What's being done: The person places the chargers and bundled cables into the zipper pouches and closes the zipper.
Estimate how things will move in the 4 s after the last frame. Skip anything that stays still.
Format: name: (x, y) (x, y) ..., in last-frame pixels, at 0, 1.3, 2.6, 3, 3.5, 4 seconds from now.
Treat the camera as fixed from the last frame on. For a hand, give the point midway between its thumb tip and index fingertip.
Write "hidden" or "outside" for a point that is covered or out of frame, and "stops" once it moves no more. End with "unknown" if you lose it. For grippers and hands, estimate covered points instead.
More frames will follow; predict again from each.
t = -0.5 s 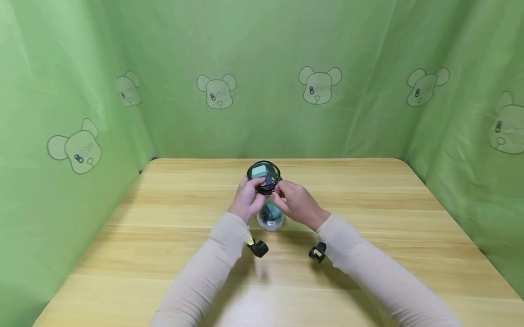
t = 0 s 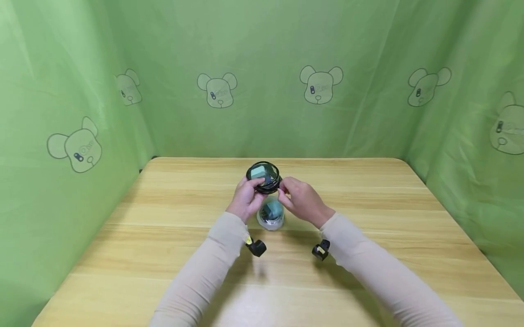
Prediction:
round clear black-zippered pouch holding a teal charger and cable: (264, 177) (267, 177) (271, 180) (276, 185) (293, 195) (310, 205)
left hand: (275, 174) (274, 168) (277, 176) (282, 181) (299, 190) (319, 197)
right hand: (294, 191) (290, 192) (305, 188) (313, 180) (326, 178) (335, 179)

